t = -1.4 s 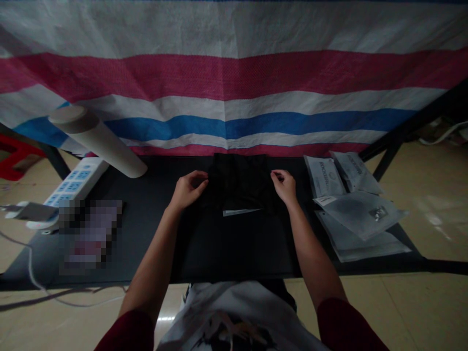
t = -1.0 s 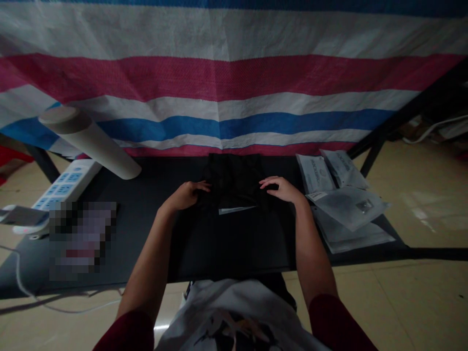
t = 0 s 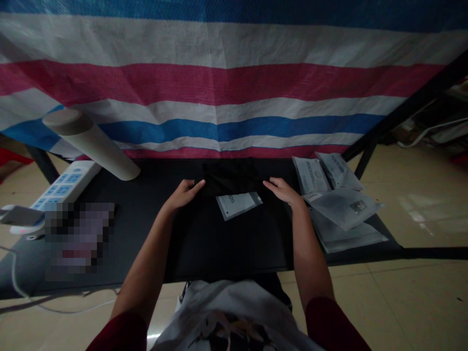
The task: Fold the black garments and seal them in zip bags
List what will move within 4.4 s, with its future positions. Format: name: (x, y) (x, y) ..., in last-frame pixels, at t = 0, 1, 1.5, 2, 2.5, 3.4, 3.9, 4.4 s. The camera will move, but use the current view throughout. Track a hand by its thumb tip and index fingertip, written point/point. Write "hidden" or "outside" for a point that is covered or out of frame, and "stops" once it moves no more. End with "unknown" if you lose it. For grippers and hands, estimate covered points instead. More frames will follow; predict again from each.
black garment: (233, 177) (227, 187) (230, 188) (231, 188) (234, 186) (230, 197) (237, 207) (239, 216)
frosted zip bag with logo: (238, 204) (238, 204) (238, 204) (238, 204) (238, 204) (217, 208) (218, 217) (221, 224)
left hand: (206, 184)/(198, 195) (204, 190)/(201, 186) (204, 189)/(202, 190) (200, 189)/(198, 192) (201, 192)/(207, 185) (213, 184)/(208, 189) (217, 187)/(210, 183) (232, 190)/(228, 181)
right hand: (263, 183)/(262, 189) (250, 190)/(254, 176) (259, 188)/(252, 173) (268, 187)/(264, 189) (271, 185)/(266, 185) (256, 184)/(252, 183) (236, 190)/(238, 180) (235, 188)/(235, 184)

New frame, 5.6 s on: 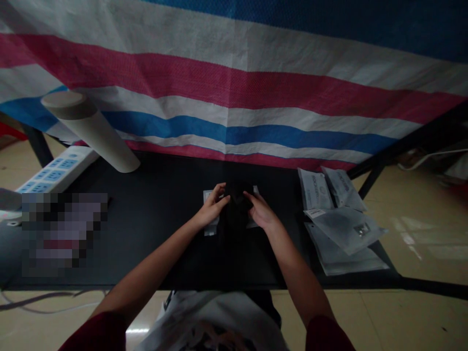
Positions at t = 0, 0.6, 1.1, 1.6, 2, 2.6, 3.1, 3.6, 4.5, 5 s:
black garment: (234, 213) (239, 202) (227, 192) (250, 188) (281, 181) (238, 205) (236, 201) (242, 195) hidden hidden
frosted zip bag with logo: (212, 214) (212, 214) (212, 214) (235, 206) (233, 193) (226, 183) (224, 178) (217, 186) (224, 195) (222, 185)
left hand: (233, 198)/(234, 187) (231, 190)/(239, 202) (228, 190)/(228, 187) (231, 211)/(226, 191) (225, 215)/(228, 214) (219, 204)/(224, 200) (223, 194)/(222, 195) (233, 203)/(231, 206) (244, 219)/(243, 216) (238, 214)/(241, 214)
right hand: (242, 193)/(238, 193) (241, 195)/(248, 184) (241, 201)/(242, 178) (257, 186)/(254, 184) (291, 185)/(274, 181) (244, 207)/(243, 200) (241, 201)/(238, 194) (242, 191)/(242, 189) (237, 195)/(235, 203) (242, 201)/(246, 199)

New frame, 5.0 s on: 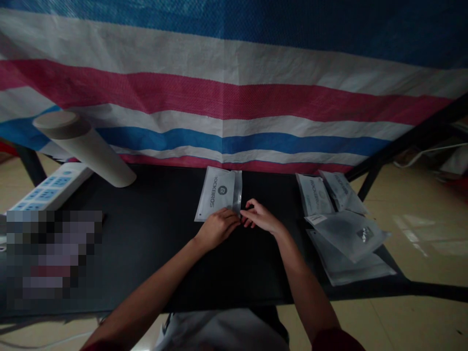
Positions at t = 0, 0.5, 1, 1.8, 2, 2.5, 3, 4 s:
frosted zip bag with logo: (220, 195) (219, 201) (218, 229) (154, 184) stops
frosted zip bag with white label: (349, 234) (349, 234) (349, 234) (349, 234) (340, 228) (353, 210) (229, 222) (224, 226)
left hand: (238, 225)/(241, 224) (242, 227)/(244, 227) (241, 254)/(244, 255) (194, 210)/(184, 190) (214, 198)/(208, 180) (223, 205)/(221, 191) (204, 191)/(205, 183) (236, 188)/(237, 190)
right hand: (241, 211)/(246, 209) (239, 210)/(249, 205) (247, 201)/(251, 200) (325, 211)/(333, 200) (323, 232)/(342, 212) (363, 219)/(361, 205) (245, 254)/(230, 246) (238, 195)/(237, 203)

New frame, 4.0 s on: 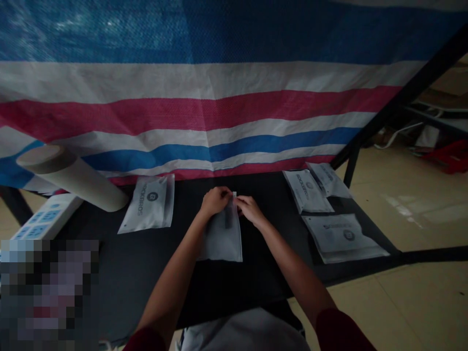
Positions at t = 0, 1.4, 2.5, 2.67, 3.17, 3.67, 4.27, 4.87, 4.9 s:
frosted zip bag with white label: (223, 231) (221, 218) (227, 225) (231, 223) (229, 214) (233, 208) (232, 218) stops
left hand: (230, 193)/(231, 194) (229, 210)/(216, 191) (231, 212)/(223, 193) (230, 211)/(223, 193) (214, 201)/(206, 189) (215, 205)/(218, 200) (213, 210)/(220, 201) (210, 210)/(213, 198) (210, 210)/(213, 198)
right hand: (232, 199)/(233, 207) (234, 208)/(233, 207) (228, 219)/(227, 208) (229, 215)/(229, 202) (230, 209)/(228, 204) unknown

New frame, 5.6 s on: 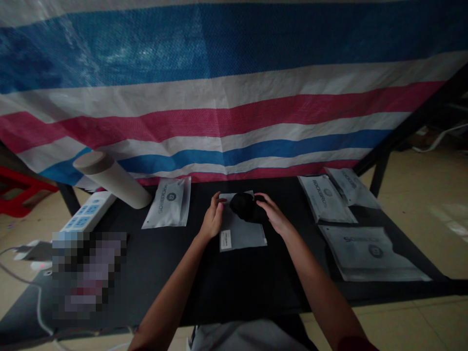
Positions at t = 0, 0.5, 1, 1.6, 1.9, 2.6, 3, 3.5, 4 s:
black garment: (244, 206) (239, 213) (243, 216) (243, 209) (246, 208) (245, 221) (235, 220) (240, 220) (239, 221)
left hand: (221, 203)/(221, 193) (220, 210)/(211, 188) (222, 207)/(221, 209) (224, 213)/(224, 214) (224, 207)/(225, 209) (230, 216)/(229, 212) (196, 202)/(194, 194) (237, 223)/(222, 200) (236, 221)/(220, 199)
right hand: (258, 201)/(255, 195) (262, 200)/(264, 189) (266, 198)/(267, 198) (267, 203)/(267, 201) (276, 194)/(274, 196) (261, 204)/(260, 202) (262, 206)/(262, 203) stops

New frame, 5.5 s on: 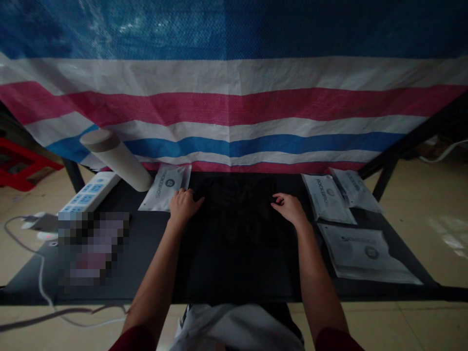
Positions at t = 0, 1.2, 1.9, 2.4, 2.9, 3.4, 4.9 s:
black garment: (238, 212) (249, 211) (246, 206) (243, 200) (242, 208) (244, 218) (238, 235)
left hand: (203, 198)/(193, 196) (231, 225)/(232, 212) (216, 219)/(218, 219) (221, 199)/(213, 191) (219, 203)/(217, 204) (220, 234)/(227, 215) (238, 206)/(231, 196)
right hand: (273, 204)/(272, 197) (269, 214)/(268, 210) (278, 223)/(275, 223) (267, 201)/(272, 190) (272, 207)/(268, 205) (276, 219)/(270, 216) (240, 210)/(239, 204)

